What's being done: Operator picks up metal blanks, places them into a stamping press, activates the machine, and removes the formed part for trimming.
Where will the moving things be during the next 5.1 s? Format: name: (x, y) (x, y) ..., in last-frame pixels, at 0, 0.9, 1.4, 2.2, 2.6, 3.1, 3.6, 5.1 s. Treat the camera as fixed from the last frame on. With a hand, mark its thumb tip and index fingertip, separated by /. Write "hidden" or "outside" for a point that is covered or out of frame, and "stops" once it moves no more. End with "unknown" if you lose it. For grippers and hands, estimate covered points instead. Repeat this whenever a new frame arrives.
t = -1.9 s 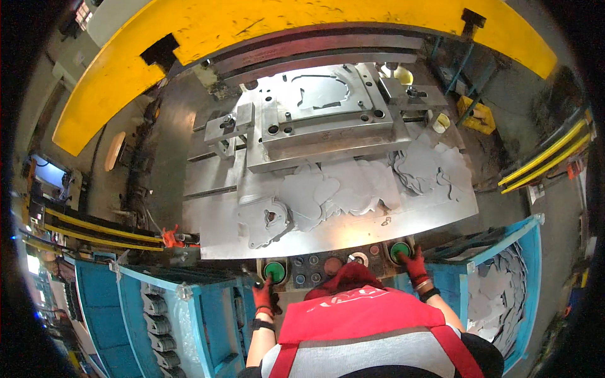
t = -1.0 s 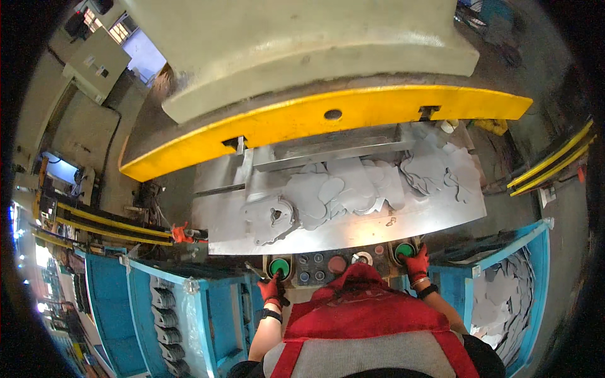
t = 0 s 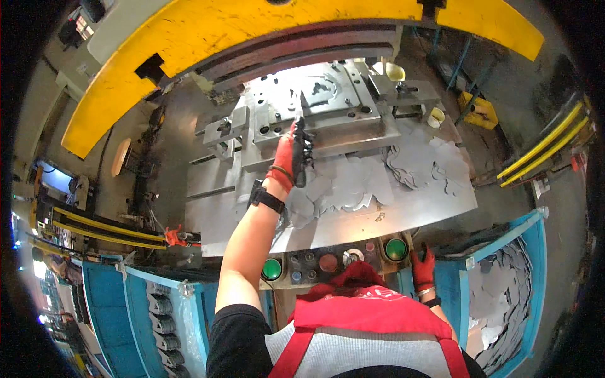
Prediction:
metal tongs with black handles: (300, 123) (254, 255) (262, 228) (352, 251) (251, 237) (212, 262) (205, 274) (255, 272)
flat steel blank: (315, 90) (256, 215) stops
flat steel blank: hidden (313, 195) (323, 215) (344, 238) (379, 147) (325, 88) (316, 90) hidden
left hand: (290, 120)/(304, 135) (255, 267)/(266, 273) (277, 252)/(268, 235) (325, 267)/(324, 249) (273, 262)/(263, 251) (230, 272)/(223, 264) (221, 280)/(220, 276) (267, 273)/(257, 276)
right hand: (409, 253)/(425, 242) (310, 224)/(301, 196) (354, 199)/(349, 193) (362, 220)/(358, 209) (413, 151)/(418, 123) (349, 67)/(350, 68) (331, 76)/(340, 66) (394, 250)/(417, 239)

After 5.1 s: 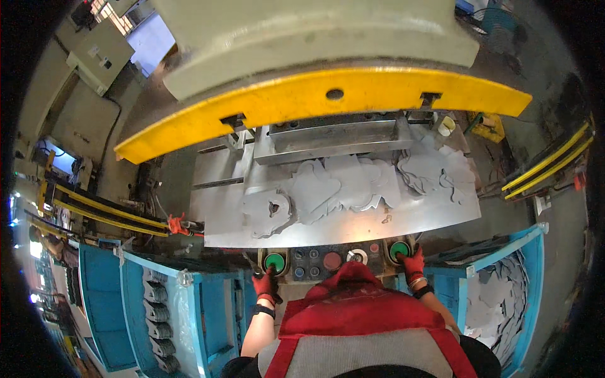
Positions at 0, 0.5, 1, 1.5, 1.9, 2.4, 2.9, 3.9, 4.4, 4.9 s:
metal tongs with black handles: (255, 268) (264, 206) (315, 122) (257, 238) (264, 255) (276, 234) (307, 220) (204, 251) (226, 274) (233, 284)
flat steel blank: hidden (329, 90) (332, 90) (262, 188) (266, 210) stops
flat steel blank: (316, 187) (316, 187) (316, 187) (316, 187) (320, 192) (353, 205) (356, 221) (333, 88) stops
left hand: (268, 269)/(257, 272) (262, 210)/(281, 206) (307, 125)/(322, 141) (255, 249)/(272, 257) (262, 265)/(274, 271) (285, 246)/(294, 240) (330, 248)/(328, 236) (207, 261)/(221, 251) (227, 276)/(234, 273) (233, 285)/(242, 283)
right hand: (397, 255)/(420, 246) (400, 255)/(417, 245) (417, 252)/(426, 242) (330, 221)/(331, 197) (325, 230)/(317, 206) (376, 202)/(373, 196) (390, 217)/(385, 197) (349, 79)/(354, 72) (394, 155)/(396, 141) (335, 90)/(343, 69)

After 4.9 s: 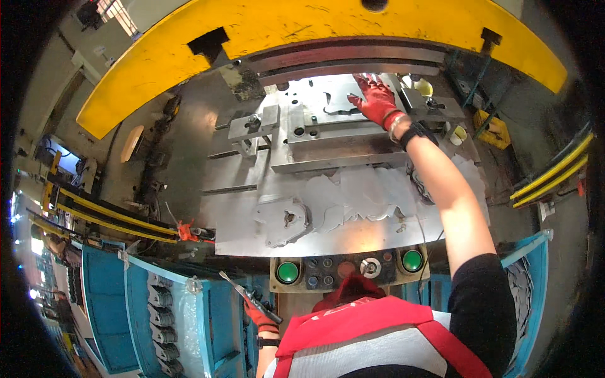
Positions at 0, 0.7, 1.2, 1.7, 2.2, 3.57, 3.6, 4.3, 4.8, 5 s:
metal tongs with black handles: (244, 293) (265, 290) (262, 281) (266, 277) (247, 285) (273, 256) (274, 261) (252, 254) (238, 243) (233, 252)
flat steel blank: (344, 96) (340, 100) (340, 100) (340, 100) (340, 100) (275, 215) (277, 218) stops
flat steel blank: hidden hidden hidden hidden hidden (343, 199) (342, 198) (354, 221) (429, 187) (381, 123)
left hand: (244, 294)/(252, 292) (266, 287)/(263, 290) (282, 281)/(265, 280) (286, 274)/(268, 279) (252, 288)/(254, 289) (271, 268)/(285, 279) (272, 269)/(285, 280) (252, 271)/(263, 270) (240, 256)/(256, 258) (236, 260)/(251, 264)
right hand: (350, 99)/(357, 77) (397, 179)/(403, 157) (405, 264)/(431, 250) (406, 265)/(429, 250) (406, 263)/(429, 251) (330, 206)/(333, 182) (326, 205)/(329, 179) (370, 209)/(375, 201) (468, 189)/(463, 175) (413, 120)/(413, 114)

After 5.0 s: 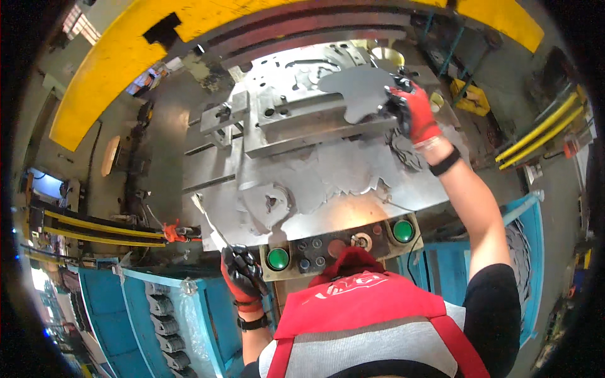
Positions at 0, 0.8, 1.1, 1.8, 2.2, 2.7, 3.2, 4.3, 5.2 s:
metal tongs with black handles: (220, 242) (210, 268) (244, 277) (258, 267) (259, 269) (248, 284) (266, 260) (293, 145) (261, 220)
flat steel blank: (359, 92) (317, 74) (317, 74) (317, 74) (317, 74) (317, 74) (317, 74) (317, 74) (270, 156)
left hand: (224, 251)/(240, 252) (218, 272)/(231, 270) (251, 274)/(249, 276) (278, 261)/(261, 267) (276, 263)/(263, 270) (257, 274)/(262, 279) (285, 251)/(269, 266) (288, 160)/(305, 158) (259, 230)/(282, 237)
right hand: (393, 87)/(392, 81) (374, 80)/(380, 69) (439, 213)/(443, 207) (400, 236)/(417, 230) (399, 235)/(420, 230) (404, 227)/(407, 225) (366, 203)/(369, 201) (411, 237)/(413, 229) (363, 174)/(368, 158)

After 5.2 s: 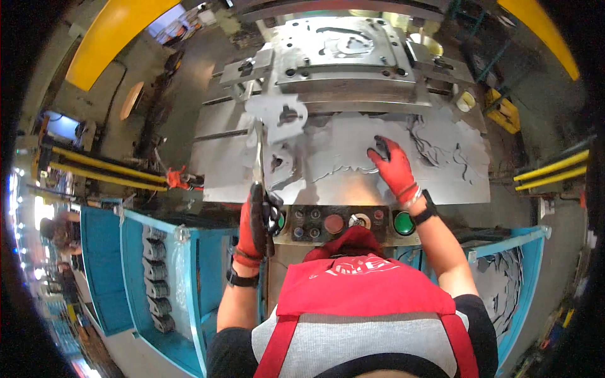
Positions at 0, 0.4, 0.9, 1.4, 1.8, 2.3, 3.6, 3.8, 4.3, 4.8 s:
metal tongs with black handles: (258, 178) (260, 207) (260, 198) (334, 178) (281, 164) (224, 180) (255, 230) (255, 227) (253, 230) (217, 216)
flat steel blank: (278, 115) (265, 165) stops
flat steel blank: hidden (354, 134) (364, 139) (364, 173) (340, 166) (373, 63) (342, 48) stops
left hand: (254, 187)/(275, 199) (259, 219)/(271, 228) (262, 212)/(277, 219) (326, 193)/(344, 192) (311, 194)/(315, 184) (249, 199)/(241, 184) (272, 228)/(256, 228) (275, 224)/(259, 227) (272, 226)/(256, 229) (226, 228)/(235, 216)
right hand: (372, 153)/(382, 138) (347, 132)/(366, 105) (380, 126)/(384, 120) (388, 146)/(381, 134) (383, 174)/(379, 157) (401, 61)/(401, 53) (404, 227)/(418, 222) stops

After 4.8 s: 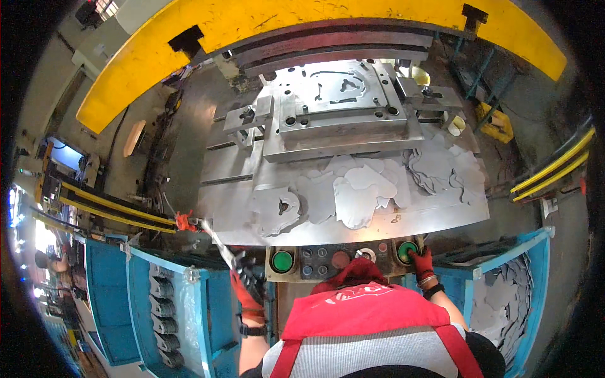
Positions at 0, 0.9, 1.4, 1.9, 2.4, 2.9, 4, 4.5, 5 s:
metal tongs with black handles: (229, 257) (295, 138) (262, 250) (261, 246) (238, 239) (224, 254) (269, 262) (268, 259) (250, 269)
flat steel blank: (336, 88) (311, 90) (267, 200) (277, 208) stops
flat steel blank: (369, 185) (369, 185) (366, 184) (372, 182) (418, 150) (347, 84) (340, 88) stops
left hand: (238, 268)/(246, 256) (287, 154)/(309, 164) (260, 261)/(275, 267) (262, 257)/(273, 260) (238, 248)/(255, 250) (227, 264)/(244, 266) (291, 257)/(270, 266) (290, 253)/(271, 263) (256, 271)/(265, 279)
right hand: (409, 252)/(422, 244) (356, 252)/(353, 222) (372, 209)/(366, 191) (382, 212)/(374, 198) (444, 140)/(441, 129) (369, 71)/(373, 71) (382, 212)/(384, 204) (375, 213)/(379, 204) (410, 238)/(413, 235)

